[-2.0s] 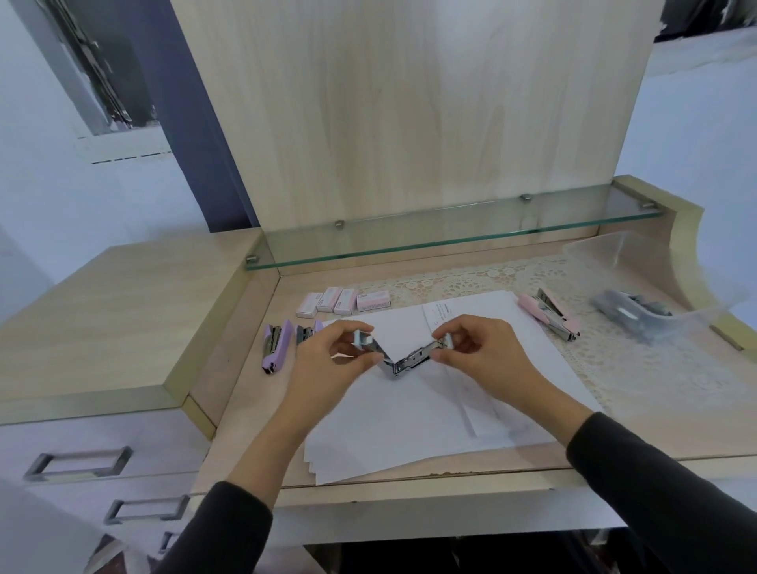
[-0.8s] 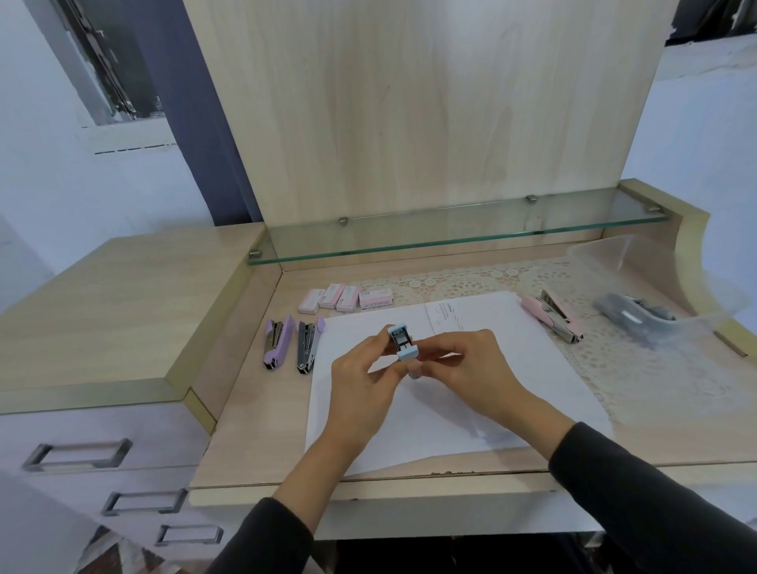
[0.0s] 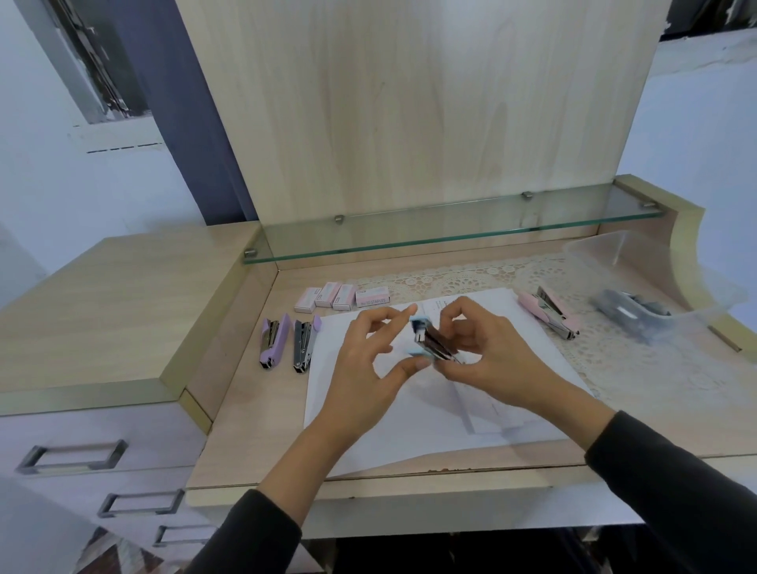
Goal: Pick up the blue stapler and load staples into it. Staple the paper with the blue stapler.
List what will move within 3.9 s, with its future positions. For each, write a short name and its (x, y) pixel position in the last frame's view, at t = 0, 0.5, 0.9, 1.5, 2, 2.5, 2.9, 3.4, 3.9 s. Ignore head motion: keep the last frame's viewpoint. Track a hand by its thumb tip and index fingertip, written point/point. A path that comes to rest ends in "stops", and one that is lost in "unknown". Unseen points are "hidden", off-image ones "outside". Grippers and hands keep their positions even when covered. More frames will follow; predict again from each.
light blue stapler: (432, 341) (544, 313) (530, 333) (502, 342) (492, 355) (490, 358) (490, 360) (495, 361) (498, 363)
left hand: (425, 351)/(412, 298) (442, 337)/(442, 324) (471, 371)/(478, 316) (483, 377)/(480, 322) (488, 372)/(475, 319) (492, 379)/(479, 321) (482, 368)/(461, 292) (458, 307)/(452, 274) (457, 310)/(450, 277)
right hand: (432, 364)/(440, 332) (526, 329)/(520, 317) (521, 315)/(514, 336) (483, 337)/(477, 328) (467, 352)/(470, 340) (463, 359)/(469, 356) (464, 359)/(483, 359) (467, 361)/(490, 359) (472, 365)/(495, 360)

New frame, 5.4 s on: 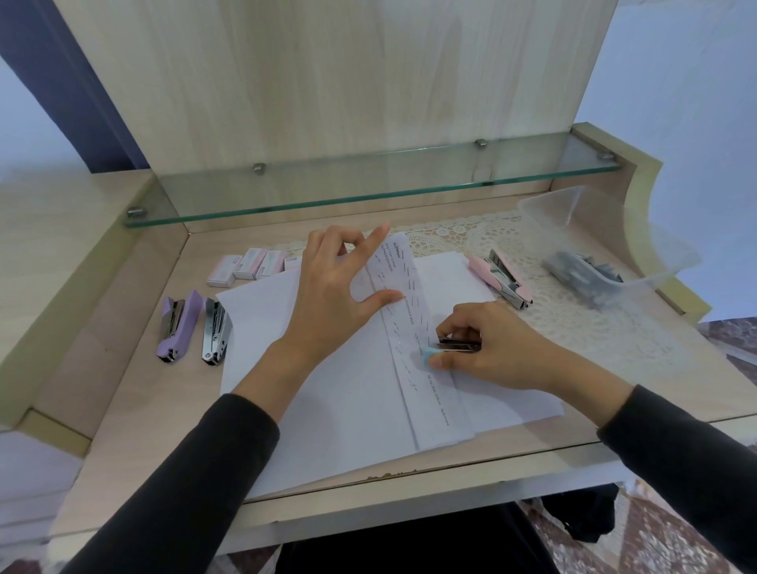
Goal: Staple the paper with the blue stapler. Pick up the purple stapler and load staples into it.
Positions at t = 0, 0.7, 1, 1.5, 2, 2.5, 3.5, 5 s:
light blue stapler: (452, 348) (445, 346) (442, 345) (444, 341) (502, 304) (466, 299) (498, 302) (498, 302)
white paper with folded edge: (344, 367) (340, 358) (338, 357) (334, 352) (332, 370) (339, 389) stops
purple and chrome stapler: (215, 330) (215, 330) (215, 330) (215, 330) (215, 330) (215, 330) (215, 330) (207, 308)
left hand: (399, 279)/(374, 220) (396, 269)/(372, 214) (396, 269)/(373, 214) (394, 267)/(372, 211) (405, 314)/(396, 295) (406, 361)/(397, 306) (370, 332)/(373, 328) (209, 322)/(209, 319)
right hand: (422, 356)/(430, 336) (414, 357)/(432, 339) (413, 353)/(437, 345) (416, 354)/(424, 335) (499, 315)/(499, 309) (461, 300)/(473, 306) (415, 312)/(406, 290) (414, 345)/(400, 327)

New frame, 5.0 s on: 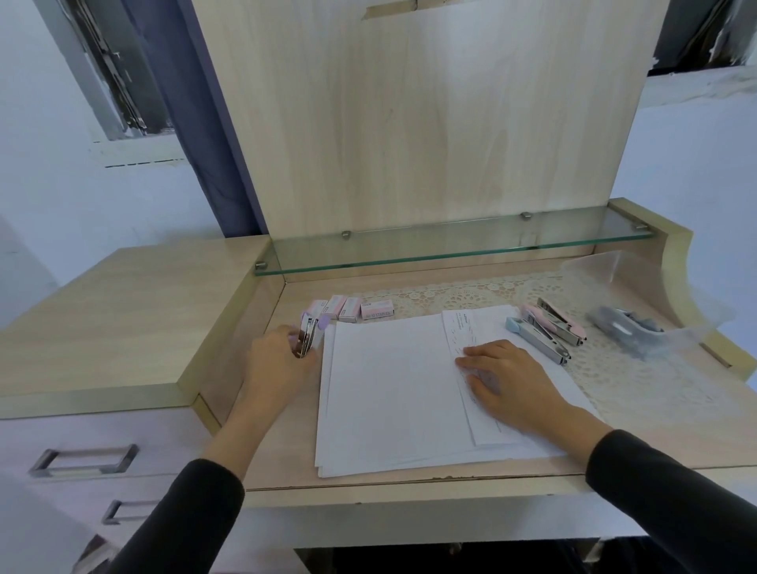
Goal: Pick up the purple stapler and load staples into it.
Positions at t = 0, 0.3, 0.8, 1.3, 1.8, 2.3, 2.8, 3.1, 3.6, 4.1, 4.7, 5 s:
purple and chrome stapler: (307, 336) (343, 331) (425, 357) (430, 367) (426, 366) (426, 367) (425, 372) (424, 378) (420, 384) (439, 382) (428, 382) (426, 381)
left hand: (309, 347)/(308, 344) (350, 350)/(348, 328) (440, 374)/(429, 349) (431, 358)/(430, 341) (419, 358)/(418, 349) (418, 357)/(416, 350) (410, 358)/(415, 348) (389, 370)/(389, 356) (390, 391)/(389, 374) (441, 382)/(467, 375) (428, 381)/(444, 365) (453, 380)/(444, 378)
right hand: (469, 378)/(457, 362) (466, 368)/(454, 353) (435, 350)/(429, 338) (435, 355)/(433, 341) (434, 353)/(432, 343) (432, 352)/(431, 346) (440, 361)/(442, 350) (476, 373)/(467, 363) (471, 381)/(464, 368) stops

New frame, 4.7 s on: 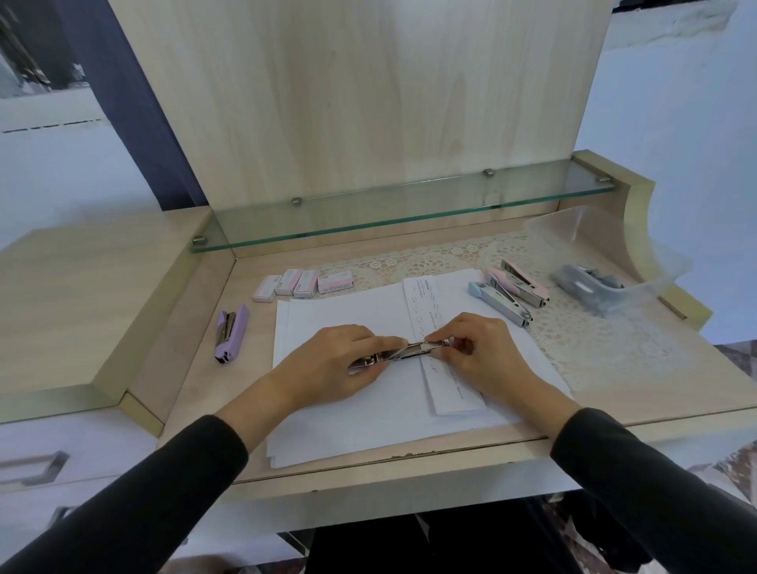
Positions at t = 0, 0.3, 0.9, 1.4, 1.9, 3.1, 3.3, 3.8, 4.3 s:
left hand: (386, 356)/(403, 338) (412, 353)/(404, 351) (390, 347)/(392, 343) (378, 367)/(379, 356) (376, 366)/(377, 354) (378, 358)/(381, 353) (380, 357)/(380, 355) (375, 366)/(374, 356) (371, 366)/(366, 357)
right hand: (431, 349)/(426, 337) (431, 352)/(426, 341) (433, 353)/(428, 340) (439, 348)/(427, 336) (433, 349)/(420, 345) (401, 349)/(400, 352) (400, 348)/(398, 354) (423, 337)/(426, 342) (514, 258)/(509, 251)

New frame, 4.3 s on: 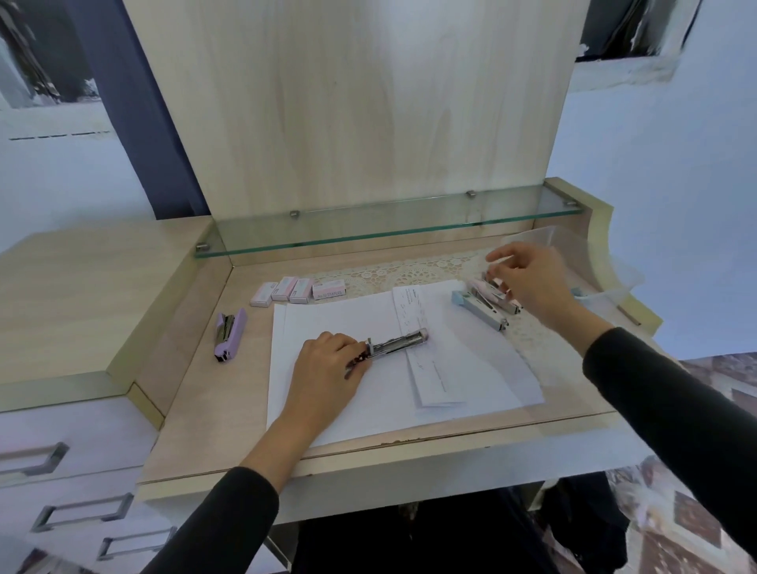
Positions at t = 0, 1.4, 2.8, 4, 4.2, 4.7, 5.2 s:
small pink staple box: (329, 289) (329, 289) (338, 290) (326, 314) (328, 313) (339, 312) (326, 315)
left hand: (364, 365)/(360, 357) (370, 353)/(367, 349) (342, 300)/(335, 279) (331, 321)/(330, 297) (334, 320)/(332, 297) (329, 318)/(354, 305) (327, 323)/(333, 309)
right hand: (494, 268)/(490, 261) (449, 290)/(440, 289) (349, 300)/(350, 275) (367, 316)/(365, 301) (365, 317)/(364, 302) (360, 316)/(357, 304) (347, 307)/(340, 303)

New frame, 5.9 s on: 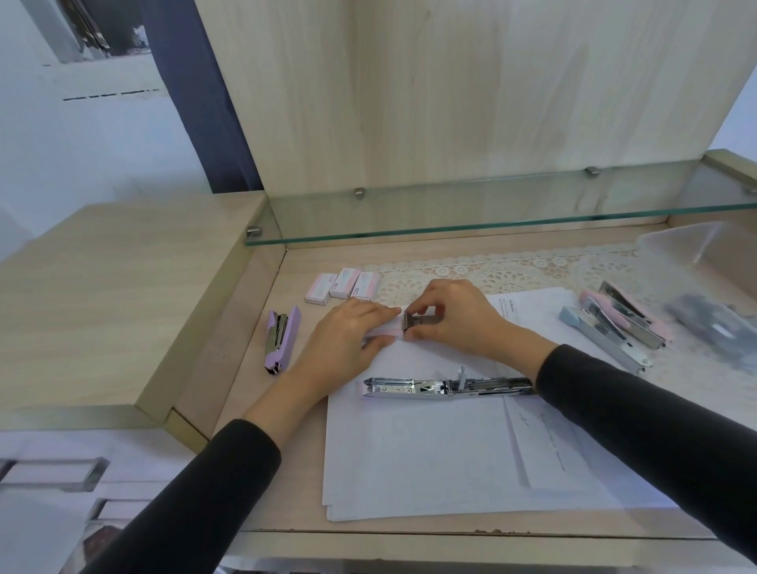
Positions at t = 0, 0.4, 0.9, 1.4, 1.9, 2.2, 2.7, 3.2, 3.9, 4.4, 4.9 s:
small pink staple box: (389, 327) (393, 327) (393, 323) (397, 325) (398, 325) (398, 323) (400, 330) (397, 328) (410, 328) (401, 329) (397, 329)
silver strip of staples: (421, 318) (426, 308) (451, 304) (446, 308) (448, 311) (447, 311) (443, 309) (433, 316) (431, 305) (422, 317) (423, 320)
left hand: (394, 334)/(392, 314) (390, 336)/(398, 313) (390, 326)/(395, 297) (399, 330)/(401, 303) (398, 331)/(400, 302) (400, 330)/(405, 302) (404, 335)/(407, 310) (398, 335)/(404, 312) (425, 334)/(424, 305) (420, 336)/(416, 309) (408, 335)/(405, 308)
right hand: (400, 332)/(402, 315) (424, 320)/(418, 301) (450, 321)/(446, 299) (449, 327)/(442, 304) (448, 328)/(439, 303) (447, 328)/(439, 303) (445, 327)/(438, 304) (437, 335)/(425, 309) (431, 322)/(426, 300) (418, 332)/(419, 315) (424, 335)/(417, 315)

